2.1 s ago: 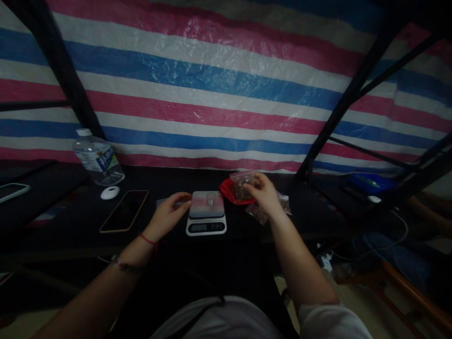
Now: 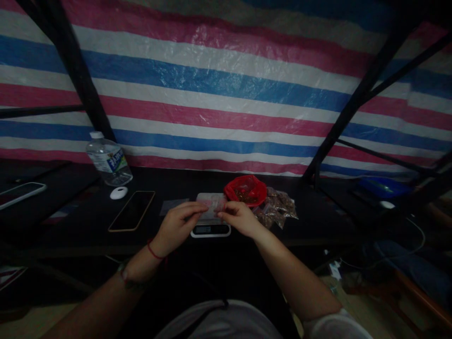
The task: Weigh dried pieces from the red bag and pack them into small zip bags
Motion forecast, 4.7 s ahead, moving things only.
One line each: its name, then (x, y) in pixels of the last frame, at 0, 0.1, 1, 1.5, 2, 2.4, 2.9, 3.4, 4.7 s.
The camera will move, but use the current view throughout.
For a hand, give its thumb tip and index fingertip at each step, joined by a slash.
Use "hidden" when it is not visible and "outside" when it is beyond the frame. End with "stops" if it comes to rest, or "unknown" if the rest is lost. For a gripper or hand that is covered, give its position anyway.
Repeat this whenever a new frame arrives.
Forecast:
empty clear zip bag: (214, 205) (214, 207) (213, 213) (213, 210) (209, 212) (208, 214) (207, 215) (203, 226) hidden
left hand: (199, 213)/(207, 210) (199, 211)/(206, 208) (201, 211)/(205, 207) (206, 214)/(204, 194) (203, 208)/(199, 196) (202, 208)/(198, 196) (204, 219)/(203, 199) (210, 233)/(212, 217) (237, 187)/(241, 177)
right hand: (216, 215)/(218, 219) (219, 212)/(217, 215) (220, 213)/(218, 214) (220, 214)/(224, 206) (220, 210)/(217, 208) (218, 215)/(213, 215) (212, 224)/(210, 208) (209, 224)/(207, 224) (258, 186)/(261, 191)

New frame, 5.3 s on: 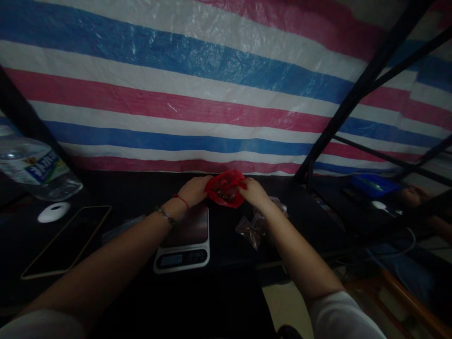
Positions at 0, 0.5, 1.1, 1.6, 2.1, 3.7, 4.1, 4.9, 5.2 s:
left hand: (213, 189)/(220, 182) (219, 186)/(219, 183) (214, 201)/(223, 191) (221, 194)/(223, 191) (224, 192)/(224, 190) (227, 198)/(229, 195) (228, 190)/(228, 188) (223, 191)/(223, 189) (221, 190)/(224, 189)
right hand: (237, 189)/(234, 187) (233, 199)/(226, 190) (232, 199)/(229, 196) (227, 200)/(226, 196) (229, 199)/(225, 194) (233, 193)/(228, 188) (232, 193)/(229, 188) (228, 197)/(226, 192) (226, 202)/(223, 195)

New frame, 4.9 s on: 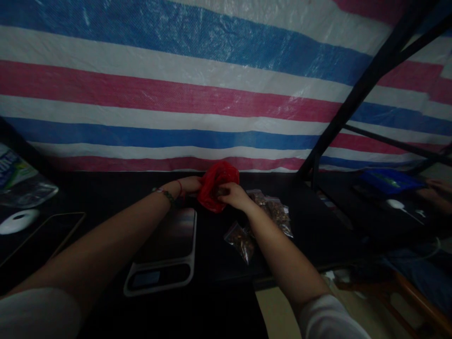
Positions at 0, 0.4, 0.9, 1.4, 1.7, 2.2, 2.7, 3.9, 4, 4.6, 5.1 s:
small metal cup: (220, 193) (218, 197) (218, 199) (220, 195) (221, 193) (226, 186) hidden hidden hidden hidden (226, 184)
right hand: (220, 199)/(218, 194) (218, 205)/(215, 197) (218, 206)/(216, 200) (217, 203)/(214, 195) (220, 201)/(217, 193) (229, 194)/(228, 186) (236, 192)/(231, 187) (226, 195)/(225, 191) (226, 195)/(224, 190) (227, 197)/(223, 187) (226, 191)/(226, 182)

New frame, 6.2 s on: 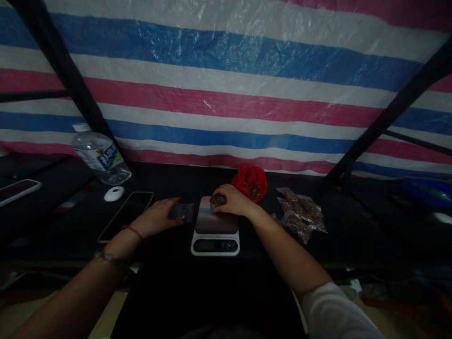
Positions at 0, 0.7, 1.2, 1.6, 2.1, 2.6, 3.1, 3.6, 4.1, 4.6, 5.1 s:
empty clear zip bag: (184, 213) (205, 164) (203, 172) stops
left hand: (182, 220)/(180, 199) (211, 170)/(205, 151) (208, 179)/(201, 160) (206, 178)/(200, 160) stops
right hand: (216, 210)/(212, 198) (234, 176)/(225, 170) (236, 182)/(229, 180) (210, 240)/(204, 231) (202, 258)/(201, 234) (233, 256)/(230, 237) (261, 218)/(260, 218) (258, 211)/(255, 213) (262, 208)/(254, 203) (195, 265)/(195, 235) (211, 263)/(210, 236)

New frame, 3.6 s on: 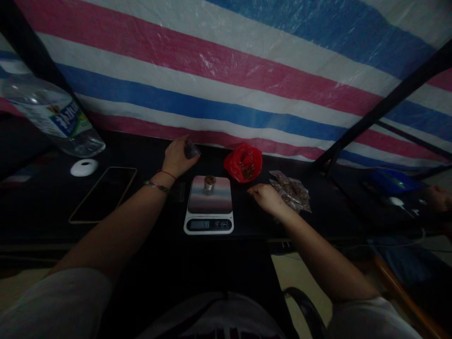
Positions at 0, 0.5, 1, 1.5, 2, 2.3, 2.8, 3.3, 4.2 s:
right hand: (252, 193)/(248, 195) (257, 190)/(248, 186) (188, 245)/(188, 216) (205, 243)/(204, 217) (217, 243)/(211, 219) (218, 239)/(213, 220) (222, 237)/(217, 217) (225, 234)/(227, 215) (250, 200)/(254, 203)

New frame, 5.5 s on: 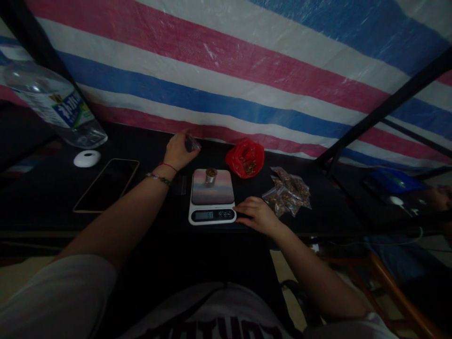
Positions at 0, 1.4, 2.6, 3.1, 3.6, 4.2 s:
empty clear zip bag: (192, 143) (192, 144) (192, 144) (192, 146) (195, 145) (201, 147)
left hand: (198, 150)/(190, 130) (198, 150)/(189, 130) (198, 150)/(190, 132) (200, 152)/(190, 135) (202, 151)/(194, 128) (207, 154)/(207, 133)
right hand: (237, 220)/(233, 210) (218, 226)/(211, 207) (253, 190)/(249, 191) (250, 187)/(253, 190) (244, 157)/(233, 142) (208, 148)/(202, 147)

